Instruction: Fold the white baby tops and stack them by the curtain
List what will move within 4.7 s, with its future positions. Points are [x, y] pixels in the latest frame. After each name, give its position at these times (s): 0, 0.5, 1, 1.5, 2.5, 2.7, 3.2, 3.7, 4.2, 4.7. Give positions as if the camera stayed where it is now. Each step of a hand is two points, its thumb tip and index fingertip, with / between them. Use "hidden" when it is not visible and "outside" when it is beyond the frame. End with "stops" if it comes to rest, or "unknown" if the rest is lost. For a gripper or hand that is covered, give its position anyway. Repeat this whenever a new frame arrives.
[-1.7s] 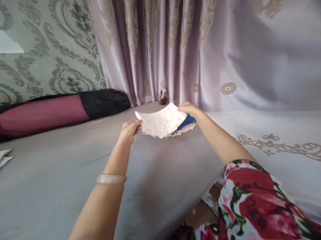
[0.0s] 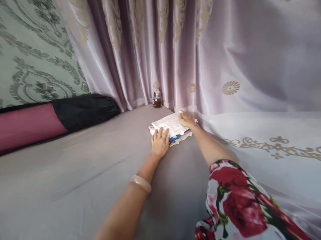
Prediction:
white baby top with blue trim and ties: hidden hidden hidden hidden hidden hidden hidden hidden outside [25, 187]
left hand: [169, 136]/[169, 129] [161, 138]/[159, 130] [126, 155]/[127, 148] [78, 172]/[85, 168] unknown
right hand: [179, 115]/[179, 115] [170, 119]/[171, 115] [166, 123]/[168, 119] [138, 143]/[139, 135] [87, 185]/[91, 170] unknown

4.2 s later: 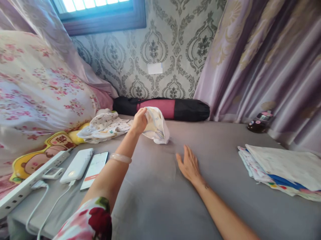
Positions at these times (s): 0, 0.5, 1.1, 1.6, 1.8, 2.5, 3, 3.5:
white baby top with blue trim and ties: [155, 125] [173, 139] [191, 153] [184, 154] [186, 154] [185, 154] stops
left hand: [147, 107]/[148, 110] [179, 122]/[177, 127] [188, 140]/[187, 139] [187, 137]/[187, 139] [169, 132]/[170, 132] [168, 147]/[170, 144] [167, 150]/[171, 149] [169, 148]/[170, 149]
right hand: [179, 155]/[184, 146] [193, 145]/[189, 145] [223, 159]/[228, 164] [195, 145]/[194, 148] [199, 145]/[198, 148] stops

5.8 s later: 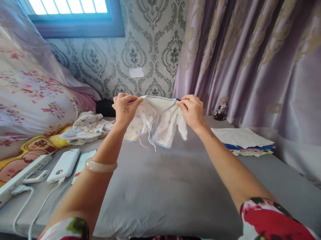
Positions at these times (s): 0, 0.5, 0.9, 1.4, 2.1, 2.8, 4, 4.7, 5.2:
white baby top with blue trim and ties: [157, 121] [159, 118] [161, 117] [158, 129] [159, 158] [159, 146] [159, 140] stops
right hand: [178, 103]/[177, 107] [180, 98]/[178, 101] [179, 99]/[177, 102] [181, 100]/[181, 105] [170, 136]/[169, 138] [167, 128]/[167, 129] [180, 134]/[183, 135] [193, 131]/[192, 129] [176, 132]/[175, 129]

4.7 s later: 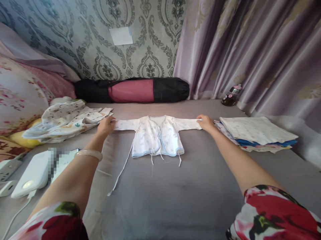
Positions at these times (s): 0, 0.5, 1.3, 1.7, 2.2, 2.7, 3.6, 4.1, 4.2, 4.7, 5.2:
left hand: [114, 121]/[115, 120] [141, 127]/[142, 122] [140, 155]/[135, 148] [134, 152]/[134, 152] [137, 155]/[135, 147] [132, 152]/[134, 151] [154, 146]/[156, 141] [158, 149]/[156, 143] [156, 147]/[156, 144] [158, 145]/[161, 145] [155, 140]/[153, 134]
right hand: [198, 121]/[196, 119] [178, 124]/[176, 119] [185, 154]/[182, 145] [180, 150]/[181, 145] [181, 149]/[181, 143] [183, 150]/[181, 143] [164, 146]/[162, 144] [166, 141]/[165, 143] [166, 141]/[166, 143] [160, 134]/[159, 136] [161, 141]/[159, 144]

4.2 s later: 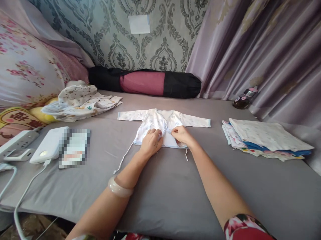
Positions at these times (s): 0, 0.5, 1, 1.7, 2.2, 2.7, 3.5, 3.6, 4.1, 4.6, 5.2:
left hand: [161, 138]/[162, 135] [163, 137]/[166, 138] [162, 131]/[159, 126] [160, 136]/[162, 135] [160, 135]/[162, 132] [160, 138]/[161, 129] [159, 137]/[157, 137] [159, 137]/[157, 138] [157, 138]/[157, 133] [165, 140]/[165, 131] [166, 141]/[166, 131]
right hand: [171, 135]/[171, 137] [167, 126]/[166, 128] [167, 133]/[164, 136] [188, 139]/[186, 139] [163, 114]/[161, 116] [162, 117]/[161, 115] [168, 117]/[165, 118] [168, 116]/[165, 115] [164, 124]/[164, 119] [171, 133]/[168, 128] [169, 115]/[171, 111]

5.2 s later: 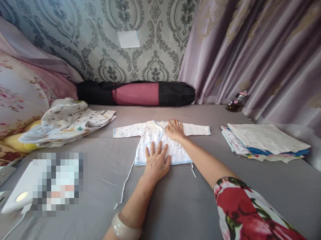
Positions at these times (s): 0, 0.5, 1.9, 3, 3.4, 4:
white baby top with blue trim and ties: [162, 141] [162, 141] [162, 141] [163, 144] [168, 146] [164, 143]
left hand: [169, 157]/[167, 145] [163, 149]/[157, 142] [156, 150]/[154, 142] [123, 168]/[123, 172] [147, 139]/[147, 139] [179, 145]/[184, 142]
right hand: [168, 126]/[169, 121] [156, 121]/[154, 121] [159, 136]/[163, 128] [181, 162]/[177, 151] [182, 164]/[180, 151] [185, 170]/[181, 159]

